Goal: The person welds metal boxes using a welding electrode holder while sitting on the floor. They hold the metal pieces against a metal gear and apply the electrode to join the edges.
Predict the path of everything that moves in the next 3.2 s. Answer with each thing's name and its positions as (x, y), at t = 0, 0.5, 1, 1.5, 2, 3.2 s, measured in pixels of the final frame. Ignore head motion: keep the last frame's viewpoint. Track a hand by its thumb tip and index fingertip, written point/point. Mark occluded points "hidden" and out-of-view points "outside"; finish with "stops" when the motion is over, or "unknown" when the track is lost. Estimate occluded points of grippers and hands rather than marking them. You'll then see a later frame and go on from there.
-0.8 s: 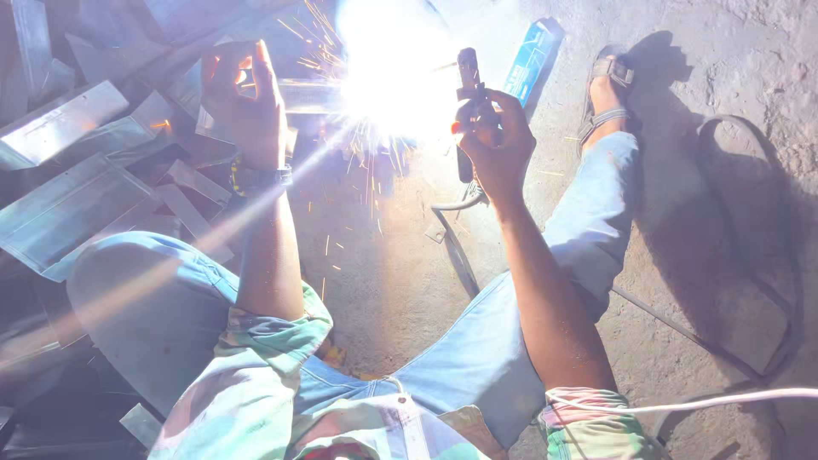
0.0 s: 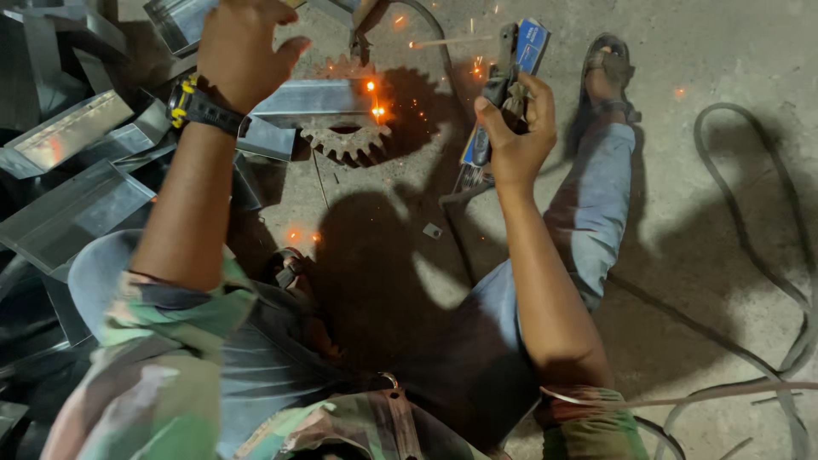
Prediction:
welding electrode holder with rod: (500, 89) (505, 100) (524, 108) (519, 93) (509, 93) (466, 94)
rectangular sheet metal box: (313, 100) (336, 115) outside outside outside hidden
rectangular sheet metal box: (262, 138) (262, 138) (262, 138) (243, 114) (232, 99) (323, 48)
left hand: (299, 46)/(288, 26) (322, 131)/(323, 108) (254, 45)/(240, 13) (297, 125)/(276, 107) (272, 120)/(268, 120) (306, 105)/(296, 97)
right hand: (480, 100)/(514, 76) (492, 101)/(525, 80) (521, 100)/(545, 86) (515, 87)/(538, 74) (507, 81)/(532, 67) (450, 108)/(485, 79)

